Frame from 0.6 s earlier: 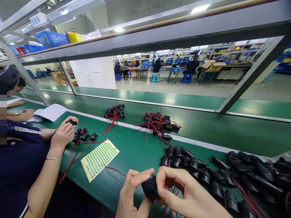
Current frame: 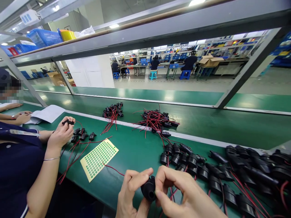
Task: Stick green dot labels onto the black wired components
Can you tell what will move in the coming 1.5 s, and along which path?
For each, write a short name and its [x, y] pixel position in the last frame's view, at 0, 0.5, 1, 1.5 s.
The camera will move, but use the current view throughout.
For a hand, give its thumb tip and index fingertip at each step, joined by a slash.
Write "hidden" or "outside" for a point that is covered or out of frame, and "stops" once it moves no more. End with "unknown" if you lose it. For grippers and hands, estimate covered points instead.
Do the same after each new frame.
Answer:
black wired component: [149, 188] [145, 182] [145, 185] [147, 191]
left hand: [152, 193]/[150, 179] [145, 189]/[147, 170] [148, 194]/[149, 176] [146, 198]/[150, 178]
right hand: [161, 192]/[161, 199] [147, 183]/[158, 179] [152, 187]/[150, 177] [147, 191]/[149, 180]

